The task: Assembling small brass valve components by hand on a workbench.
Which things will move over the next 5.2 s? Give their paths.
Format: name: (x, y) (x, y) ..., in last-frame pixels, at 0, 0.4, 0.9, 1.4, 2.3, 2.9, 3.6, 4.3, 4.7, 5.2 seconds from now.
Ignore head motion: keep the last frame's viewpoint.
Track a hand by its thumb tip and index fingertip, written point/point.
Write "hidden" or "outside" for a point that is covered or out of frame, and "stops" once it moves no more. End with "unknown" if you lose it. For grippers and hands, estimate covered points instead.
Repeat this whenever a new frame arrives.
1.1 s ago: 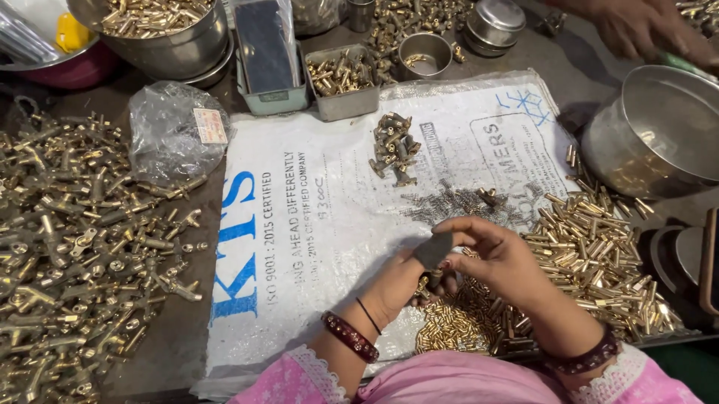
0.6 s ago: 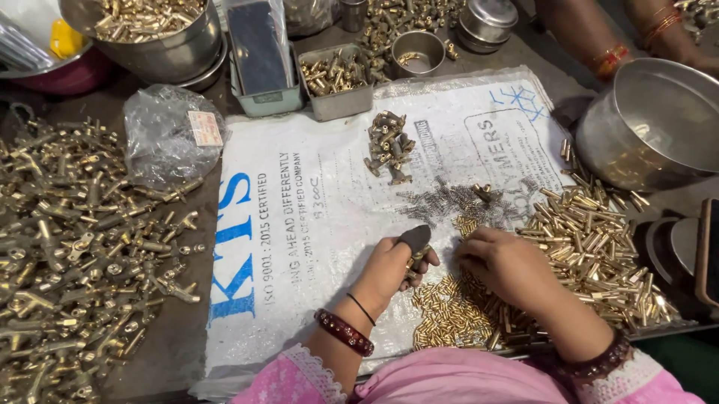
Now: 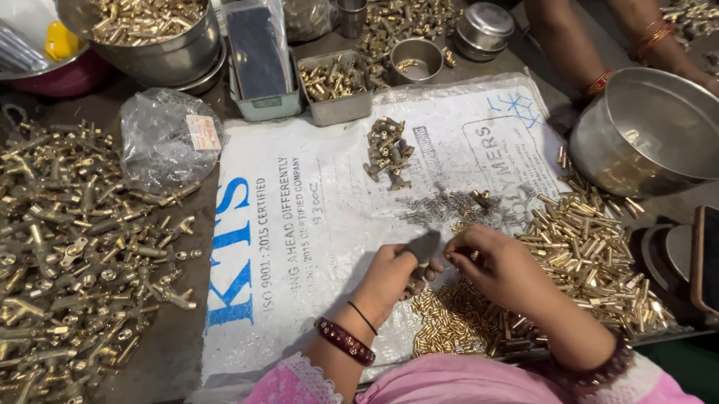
handful of brass valve bodies: (419, 275) (406, 274) (410, 277) (410, 269) (427, 286) (407, 258) (408, 261) (409, 263) stops
single brass valve body: (484, 201) (484, 201) (484, 201) (479, 196) (448, 227) (424, 251) hidden hidden (421, 253) (420, 255)
left hand: (423, 247)/(436, 268) (400, 234)/(420, 253) (412, 247)/(425, 259) (424, 260)/(433, 259) (427, 296)/(433, 271) (425, 272)/(426, 241) (423, 265)/(435, 245) (425, 268)/(434, 252) stops
right hand: (453, 262)/(451, 251) (425, 260)/(426, 248) (429, 265)/(433, 254) (482, 206)/(487, 193) (455, 228)/(455, 217) (447, 255)/(442, 243) (512, 212)/(516, 194) (515, 229)/(510, 212) (448, 258)/(439, 241) (444, 239)/(434, 227)

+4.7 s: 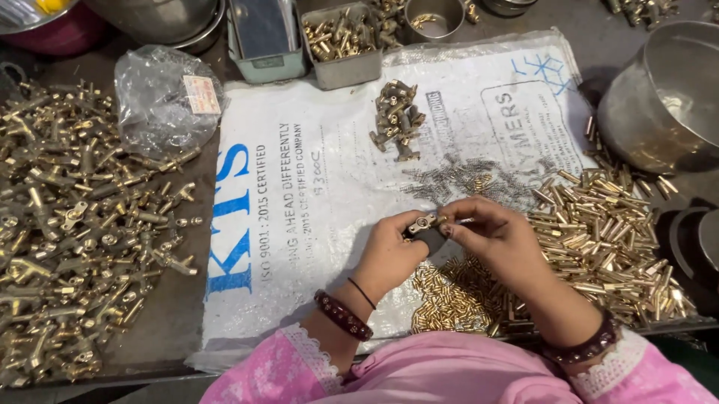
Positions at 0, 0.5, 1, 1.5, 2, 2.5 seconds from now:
handful of brass valve bodies: (415, 233) (414, 238) (410, 250) (405, 245) stops
left hand: (430, 242)/(436, 219) (431, 242)/(438, 218) (423, 225)/(436, 234) (416, 218)/(429, 224) (414, 211)/(427, 224) (404, 207)/(419, 214)
right hand: (452, 230)/(444, 212) (450, 211)/(439, 197) (452, 216)/(447, 191) (471, 212)/(466, 201) (462, 212)/(465, 201) (428, 228)/(426, 216)

